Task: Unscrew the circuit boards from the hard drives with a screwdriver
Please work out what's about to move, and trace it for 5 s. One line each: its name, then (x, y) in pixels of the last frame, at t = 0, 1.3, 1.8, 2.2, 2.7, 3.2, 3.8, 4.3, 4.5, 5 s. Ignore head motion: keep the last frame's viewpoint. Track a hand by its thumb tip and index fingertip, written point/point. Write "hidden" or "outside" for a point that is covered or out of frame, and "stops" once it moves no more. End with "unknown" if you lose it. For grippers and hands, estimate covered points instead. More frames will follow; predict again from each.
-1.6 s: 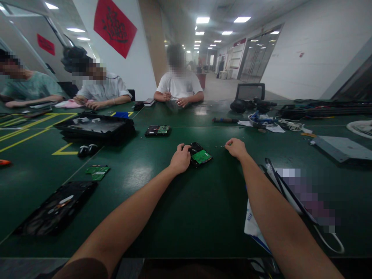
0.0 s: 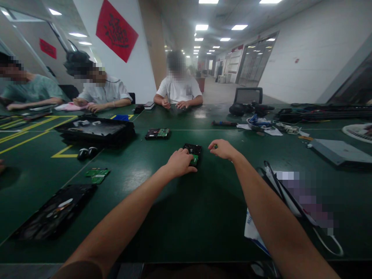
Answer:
black hard drive with green circuit board: (193, 156) (191, 156) (197, 162) (204, 165) stops
yellow and black screwdriver: (215, 146) (216, 145) (216, 145) (213, 147) (208, 150) stops
left hand: (196, 169)/(194, 161) (191, 165)/(184, 158) (190, 170)/(194, 160) (194, 171)/(200, 158) (190, 161)/(191, 158) (194, 166)/(195, 155) stops
right hand: (211, 151)/(209, 150) (211, 152)/(211, 150) (212, 150)/(211, 150) (208, 152)/(207, 151) (204, 155)/(204, 156) stops

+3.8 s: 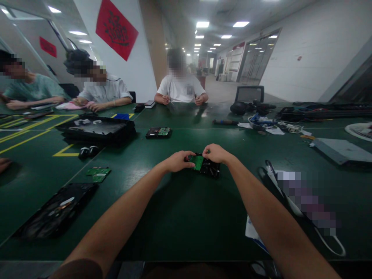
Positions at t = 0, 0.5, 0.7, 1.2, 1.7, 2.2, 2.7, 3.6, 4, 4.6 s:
yellow and black screwdriver: (208, 151) (207, 152) (207, 152) (208, 151) (220, 143) (214, 136) (211, 140) stops
left hand: (194, 165)/(196, 155) (194, 165)/(196, 155) (194, 166)/(196, 155) (194, 166)/(196, 155) (194, 165)/(196, 155) (197, 173)/(199, 155) (196, 170)/(200, 155) (196, 173)/(197, 161) (193, 171)/(198, 163) (191, 170)/(198, 163)
right hand: (204, 156)/(204, 157) (204, 157)/(203, 157) (204, 157)/(203, 156) (204, 156)/(203, 156) (215, 143)/(210, 137) (207, 136)/(211, 129) (209, 142)/(207, 134) (209, 140)/(209, 133) stops

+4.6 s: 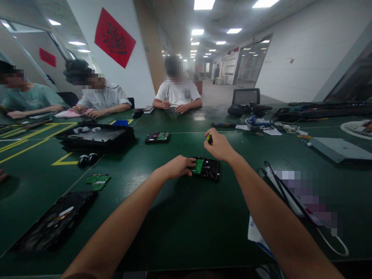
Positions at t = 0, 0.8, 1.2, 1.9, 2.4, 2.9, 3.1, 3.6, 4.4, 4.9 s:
yellow and black screwdriver: (209, 142) (208, 143) (206, 142) (203, 146) (205, 147) (205, 150) (202, 153) (203, 154) (204, 155) (206, 155)
right hand: (207, 142)/(205, 136) (206, 143)/(205, 136) (204, 139)/(201, 136) (201, 137)/(199, 141) (202, 135)/(201, 141) (199, 151)/(201, 150) (199, 156)/(198, 156) (198, 157)/(197, 157) (201, 158)/(201, 158) (202, 158)/(202, 158)

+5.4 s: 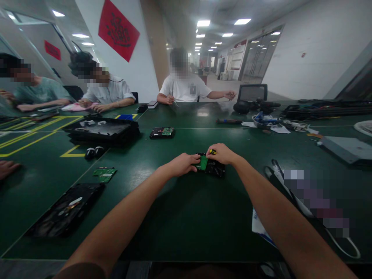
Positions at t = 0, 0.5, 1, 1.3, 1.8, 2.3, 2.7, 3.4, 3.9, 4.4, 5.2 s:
yellow and black screwdriver: (213, 152) (214, 150) (214, 151) (213, 151) (216, 149) (218, 150) (216, 150) (216, 150) hidden hidden (228, 131)
left hand: (196, 169)/(202, 164) (197, 169)/(202, 165) (197, 169)/(203, 164) (197, 169)/(203, 163) (197, 169)/(202, 162) (197, 170)/(201, 161) (197, 170)/(201, 161) (195, 157)/(196, 152) (195, 155)/(194, 158) (196, 155)/(194, 150) (193, 154)/(192, 153)
right hand: (208, 156)/(208, 156) (209, 154)/(209, 154) (208, 153)/(209, 154) (208, 154)/(209, 154) (210, 152)/(212, 152) (212, 153)/(214, 153) (208, 154)/(213, 154) (207, 153)/(213, 154) (218, 155)/(226, 161) (215, 150)/(219, 153) (231, 107)/(227, 115)

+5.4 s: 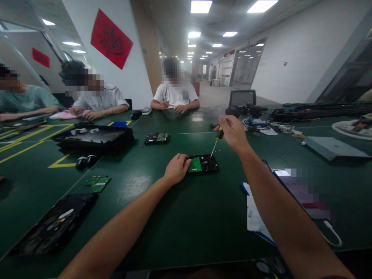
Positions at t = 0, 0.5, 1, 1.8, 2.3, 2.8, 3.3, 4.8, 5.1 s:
black hard drive with green circuit board: (202, 164) (201, 164) (202, 164) (211, 168) stops
yellow and black screwdriver: (219, 136) (214, 146) (221, 147) (230, 145) (225, 143) (221, 144) stops
left hand: (190, 160)/(189, 157) (199, 173)/(193, 158) (199, 174)/(192, 153) (206, 180)/(204, 156) (207, 175)/(206, 161) (208, 175)/(211, 163) stops
right hand: (219, 115)/(218, 121) (212, 132)/(214, 131) (218, 144)/(226, 137) (225, 144)/(235, 134) (223, 145)/(233, 130) (218, 147)/(225, 132) stops

